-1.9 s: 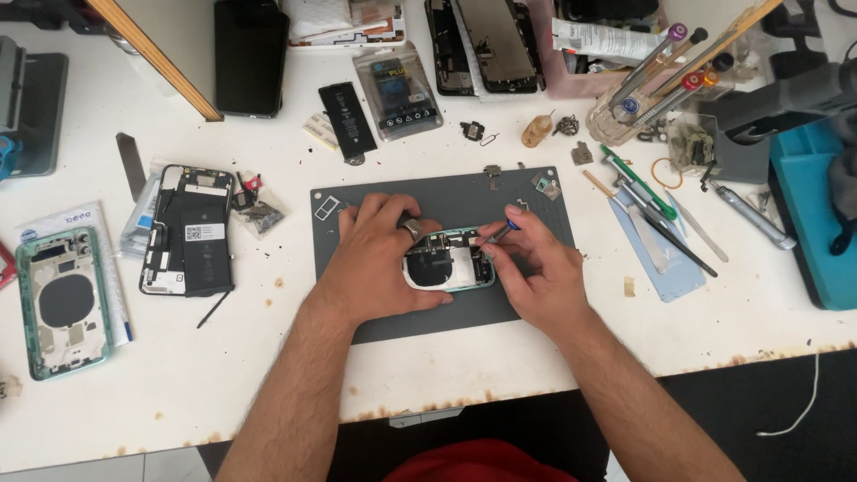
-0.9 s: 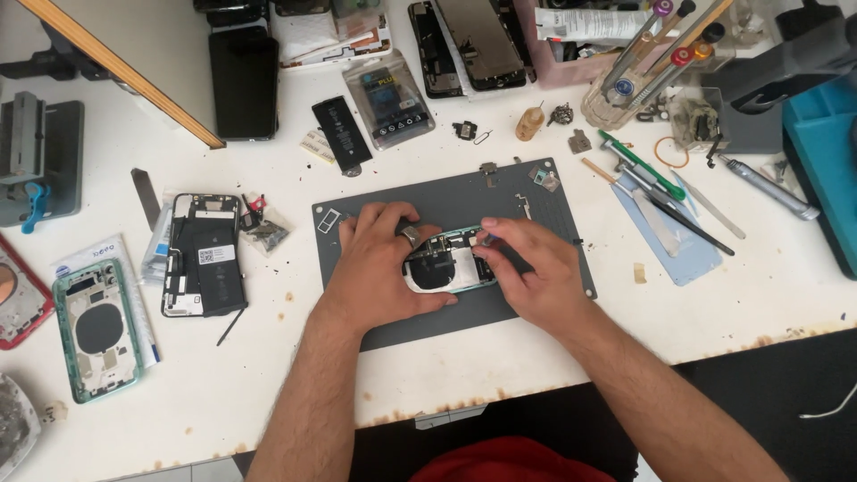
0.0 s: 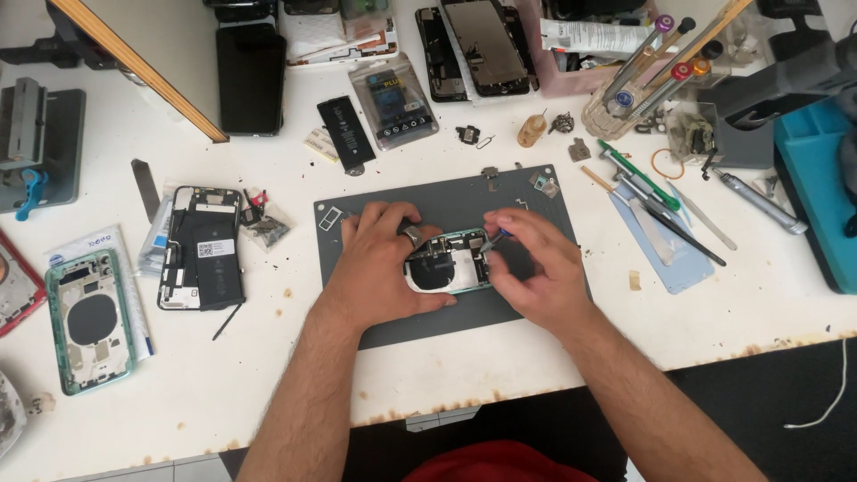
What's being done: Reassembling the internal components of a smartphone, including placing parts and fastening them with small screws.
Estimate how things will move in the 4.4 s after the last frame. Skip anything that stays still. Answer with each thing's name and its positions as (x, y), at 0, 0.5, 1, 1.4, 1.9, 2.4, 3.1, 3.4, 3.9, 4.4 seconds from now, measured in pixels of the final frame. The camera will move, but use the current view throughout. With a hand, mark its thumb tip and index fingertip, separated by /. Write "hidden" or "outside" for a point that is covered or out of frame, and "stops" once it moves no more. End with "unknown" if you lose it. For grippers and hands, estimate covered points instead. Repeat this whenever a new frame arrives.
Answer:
blue-capped precision screwdriver: (494, 240) (495, 236) (563, 198) (573, 189) (529, 193) (554, 189) (542, 201) (546, 202) (564, 201) (549, 212)
right hand: (490, 251)/(496, 215) (491, 256)/(503, 208) (536, 224)/(616, 156) (558, 202)/(560, 177) (523, 206)/(521, 194) (547, 198)/(548, 182) (535, 213)/(536, 199) (541, 211)/(540, 197) (557, 208)/(556, 189) (538, 222)/(538, 208)

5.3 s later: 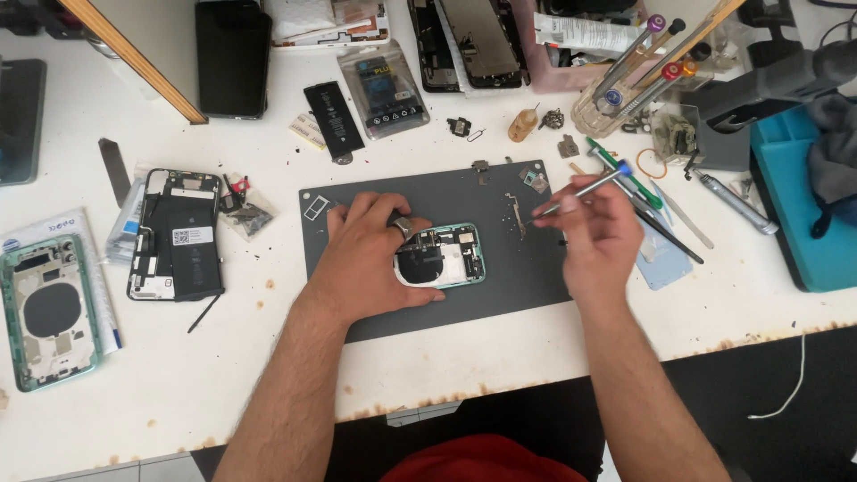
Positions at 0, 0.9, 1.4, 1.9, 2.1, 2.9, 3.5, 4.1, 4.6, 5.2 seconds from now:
blue-capped precision screwdriver: (584, 190) (510, 223) (514, 245) (509, 258) (521, 251) (551, 185) stops
right hand: (568, 198)/(572, 179) (495, 237)/(496, 218) (501, 263)/(532, 204) (498, 274)/(524, 230) (505, 266)/(544, 219) (538, 198)/(580, 149) (538, 200)/(582, 153) stops

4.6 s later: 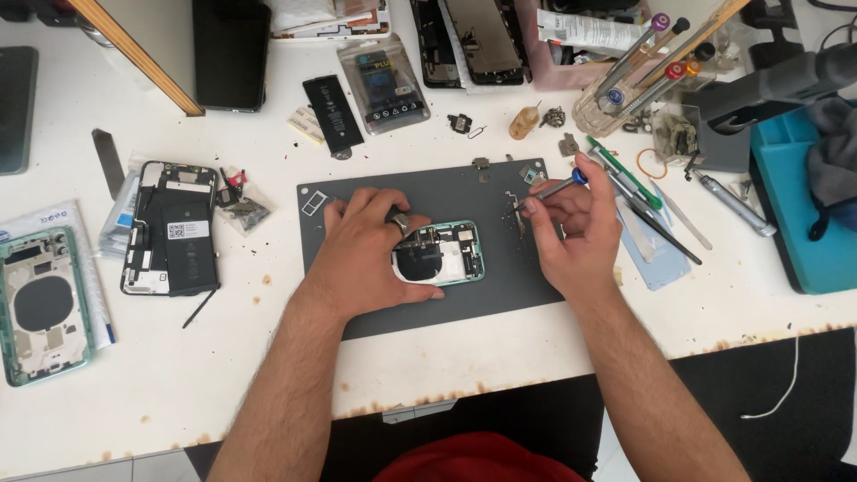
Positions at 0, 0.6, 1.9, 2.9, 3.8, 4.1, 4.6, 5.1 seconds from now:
blue-capped precision screwdriver: (549, 190) (549, 189) (550, 188) (579, 221) (554, 240) (571, 237) (561, 231) (601, 126)
left hand: (433, 298)/(421, 228) (431, 298)/(420, 229) (432, 295)/(413, 241) (431, 295)/(410, 245) (431, 298)/(418, 235) (432, 296)/(411, 241) (429, 298)/(416, 235) (429, 298)/(411, 241)
right hand: (533, 203)/(580, 156) (533, 201)/(579, 155) (530, 202)/(574, 154) (566, 229)/(564, 208) (548, 246)/(544, 232) (565, 244)/(563, 227) (552, 240)/(552, 225) (595, 134)/(592, 118)

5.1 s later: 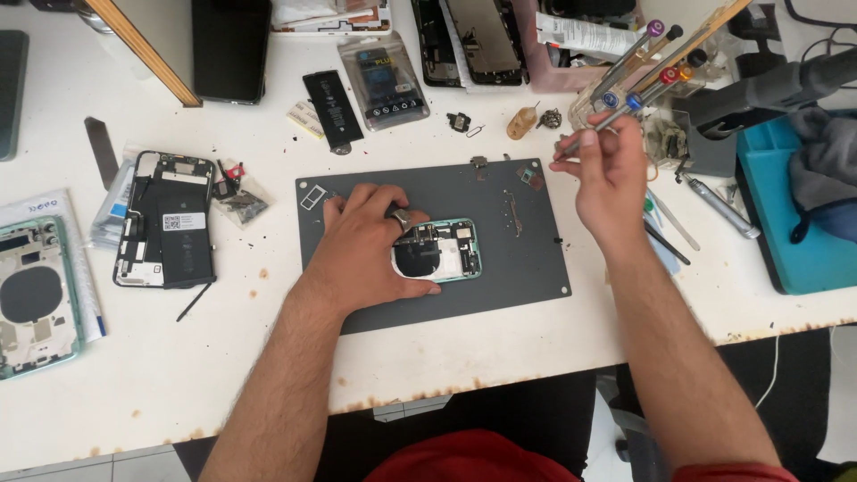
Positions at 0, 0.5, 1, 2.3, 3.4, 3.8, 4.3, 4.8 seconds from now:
blue-capped precision screwdriver: (599, 126) (603, 102) (601, 81) (505, 252) (492, 258) (492, 263) (481, 270) (496, 265)
right hand: (593, 134)/(590, 118) (596, 109)/(596, 94) (592, 87)/(596, 80) (486, 271)/(519, 224) (485, 269)/(497, 233) (485, 270)/(495, 242) (475, 283)/(489, 250) (488, 271)/(500, 246)

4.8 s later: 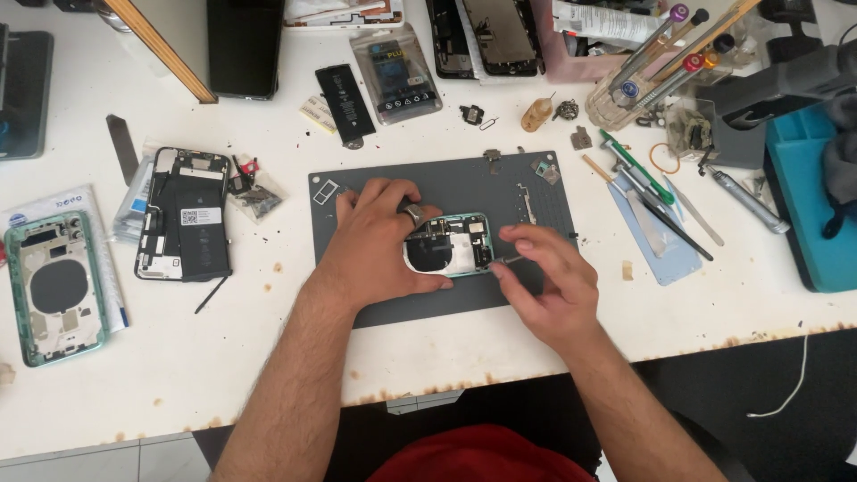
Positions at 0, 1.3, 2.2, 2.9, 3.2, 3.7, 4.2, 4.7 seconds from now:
blue-capped precision screwdriver: (509, 261) (605, 217) (580, 231) (570, 239) (596, 235) (604, 229) (593, 231) (596, 236)
right hand: (501, 267)/(513, 242) (587, 226)/(591, 204) (565, 240)/(567, 226) (557, 247)/(560, 232) (579, 242)/(588, 222) (585, 235)/(595, 219) (576, 239)/(582, 224) (577, 244)/(583, 230)

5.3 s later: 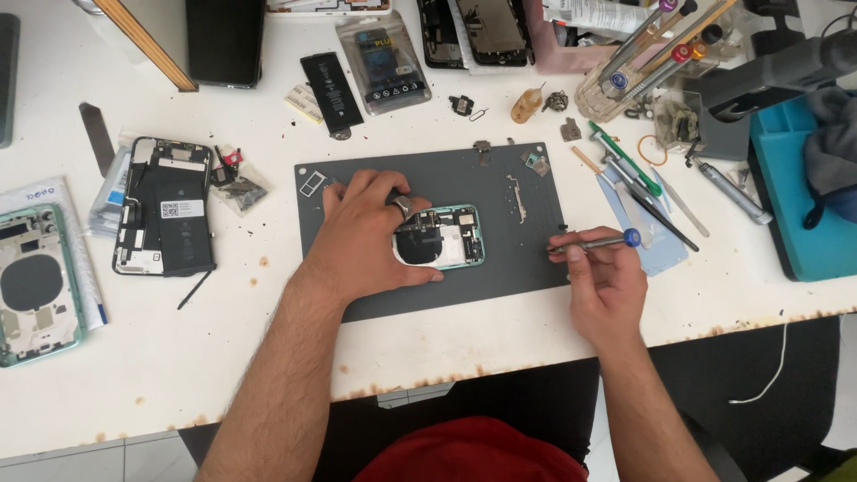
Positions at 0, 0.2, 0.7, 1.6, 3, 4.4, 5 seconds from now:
blue-capped precision screwdriver: (593, 244) (587, 244) (591, 244) (604, 273) (472, 408) (526, 239) (510, 244)
right hand: (575, 251)/(581, 236) (570, 250)/(575, 238) (572, 250)/(578, 237) (580, 279)/(590, 264) (491, 392)/(472, 395) (503, 256)/(570, 202) (492, 259)/(523, 215)

